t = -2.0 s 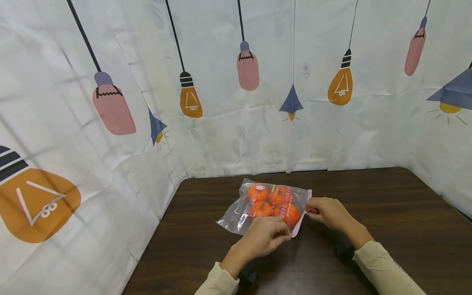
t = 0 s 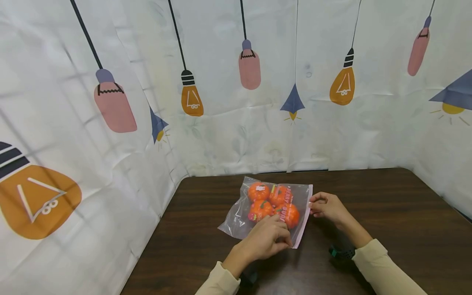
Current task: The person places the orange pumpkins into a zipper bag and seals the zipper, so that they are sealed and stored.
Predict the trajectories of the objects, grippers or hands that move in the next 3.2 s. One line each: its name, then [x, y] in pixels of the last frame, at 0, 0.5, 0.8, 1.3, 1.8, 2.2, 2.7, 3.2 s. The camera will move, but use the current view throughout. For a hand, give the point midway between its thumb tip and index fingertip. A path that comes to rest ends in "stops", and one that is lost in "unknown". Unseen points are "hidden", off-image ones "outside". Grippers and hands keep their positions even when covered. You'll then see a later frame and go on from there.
clear zipper bag of orange pumpkins: [269, 210] [273, 208] [275, 206] [277, 206] stops
left hand: [284, 251] [284, 250] [282, 250] [279, 250] [276, 248] [276, 248] [273, 249] [271, 249]
right hand: [303, 206] [308, 203] [312, 201] [318, 199] [324, 197] [324, 197] [323, 199] [325, 202]

